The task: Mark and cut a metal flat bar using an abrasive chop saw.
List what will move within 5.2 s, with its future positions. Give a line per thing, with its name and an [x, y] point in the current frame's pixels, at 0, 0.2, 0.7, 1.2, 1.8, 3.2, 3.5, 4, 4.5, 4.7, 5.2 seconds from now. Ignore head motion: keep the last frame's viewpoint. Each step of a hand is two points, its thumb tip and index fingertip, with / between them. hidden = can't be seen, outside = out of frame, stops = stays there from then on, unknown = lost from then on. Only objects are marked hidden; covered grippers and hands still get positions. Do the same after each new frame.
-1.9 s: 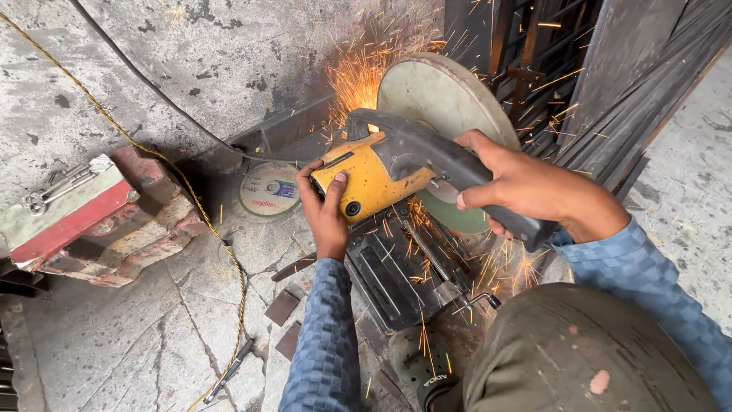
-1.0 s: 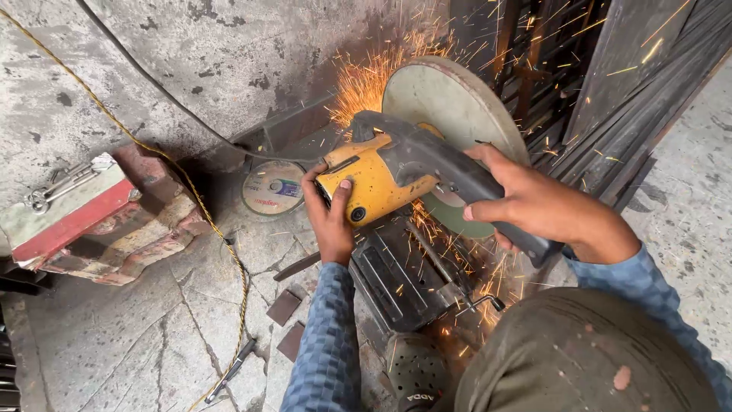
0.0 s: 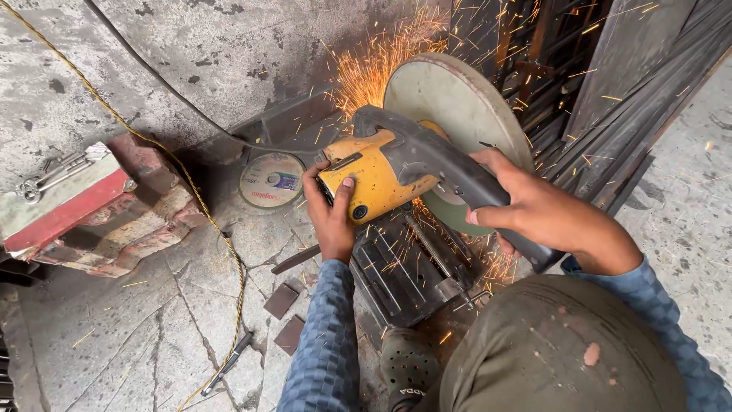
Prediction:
right hand: [467, 217]/[457, 162] [469, 218]/[459, 165] [468, 226]/[462, 170] [475, 229]/[464, 173] [474, 234]/[464, 177] [471, 241]/[459, 187] [470, 241]/[457, 187] [467, 242]/[453, 188] stops

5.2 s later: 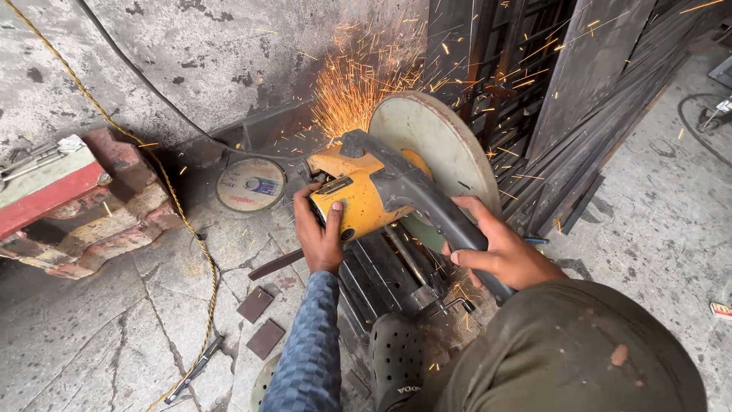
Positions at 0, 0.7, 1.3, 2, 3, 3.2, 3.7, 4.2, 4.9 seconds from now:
yellow abrasive chop saw: [389, 190] [392, 187] [392, 94] [360, 58] [356, 70] [353, 80] [323, 56] [330, 81] [336, 83]
blue-handled pliers: hidden [525, 224] [525, 224] [525, 224] [525, 224] [525, 224] [525, 224] [528, 239] hidden
left hand: [336, 201]/[318, 186] [340, 205]/[302, 177] [350, 57]/[340, 51] [341, 19]/[340, 20] [342, 34]/[345, 32] [334, 55]/[326, 47] unknown
right hand: [456, 262]/[444, 207] [501, 242]/[472, 219] [489, 292]/[480, 292] [474, 207]/[477, 203] [467, 184]/[483, 170] [493, 246]/[497, 241] [496, 239]/[502, 222] [531, 259]/[533, 254] [465, 160]/[458, 156]

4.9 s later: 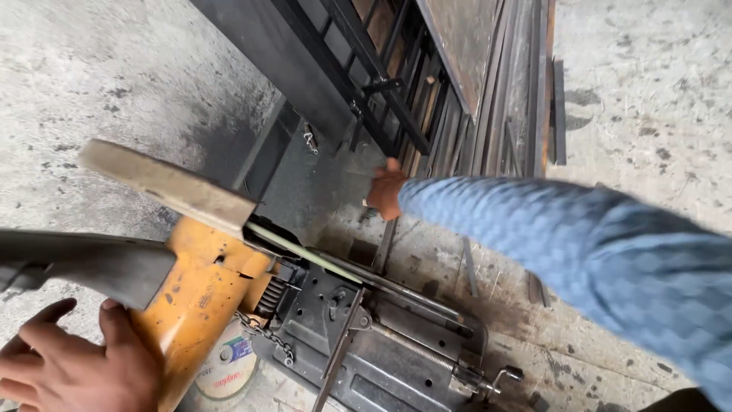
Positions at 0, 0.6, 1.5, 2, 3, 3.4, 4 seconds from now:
yellow abrasive chop saw: [212, 269] [207, 266] [203, 261] [199, 260] [209, 263] stops
small square steel piece: [361, 252] [361, 252] [352, 226] [346, 228] stops
left hand: [113, 327]/[72, 331] [114, 315]/[82, 311] [103, 301]/[64, 298] [97, 286]/[60, 287] [110, 289]/[67, 289] [109, 297]/[68, 294] [112, 301]/[70, 301]
right hand: [393, 210]/[386, 206] [372, 198]/[366, 198] [362, 183]/[364, 184] [385, 192]/[383, 187] [385, 195]/[378, 187] [388, 189]/[376, 184] [388, 189]/[379, 184]

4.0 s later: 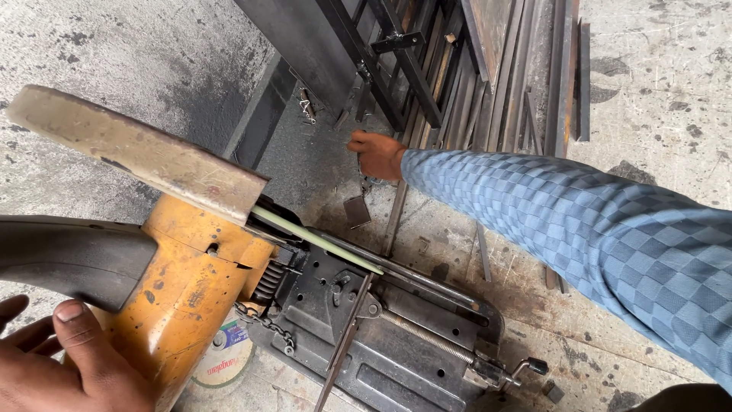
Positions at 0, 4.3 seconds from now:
small square steel piece: [357, 211] outside

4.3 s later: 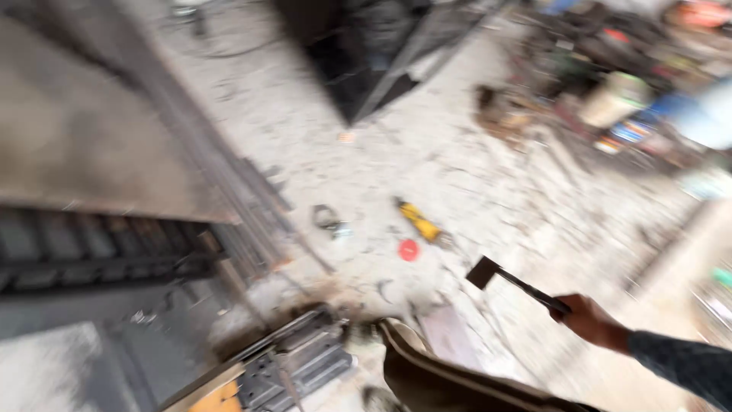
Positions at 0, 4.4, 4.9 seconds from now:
blue-handled pliers: [530, 291] outside outside
small square steel piece: [482, 272] hidden outside
right hand: [553, 312]/[556, 320] outside outside

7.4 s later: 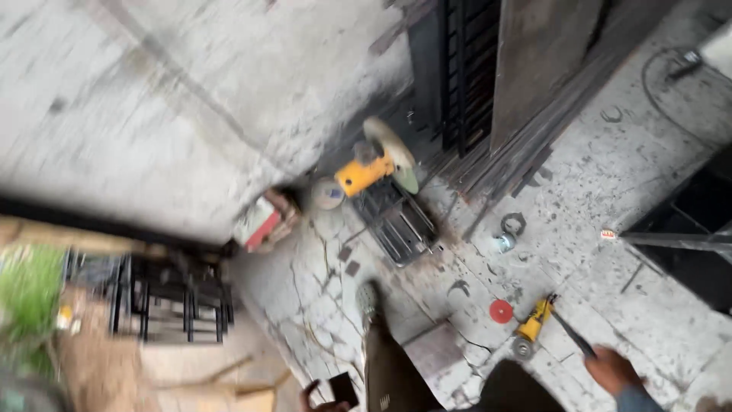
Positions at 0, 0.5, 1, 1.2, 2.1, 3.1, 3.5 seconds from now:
yellow abrasive chop saw: [377, 174] [377, 174] [377, 174] [377, 174] [343, 151] stops
blue-handled pliers: [573, 334] [470, 327] [445, 200] stops
small square steel piece: [342, 389] [355, 314] [427, 248] [424, 227] [391, 176] stops
left hand: [342, 394]/[311, 377] [362, 313]/[342, 300] [427, 258]/[412, 252] [411, 246]/[402, 235] [337, 149]/[336, 151] [338, 145]/[338, 146] [338, 143]/[337, 144]
right hand: [582, 354]/[593, 365] [475, 333]/[482, 338] [440, 248]/[434, 251] [432, 226]/[429, 230] [390, 176]/[390, 176] [392, 185]/[391, 180] [394, 180]/[390, 173]

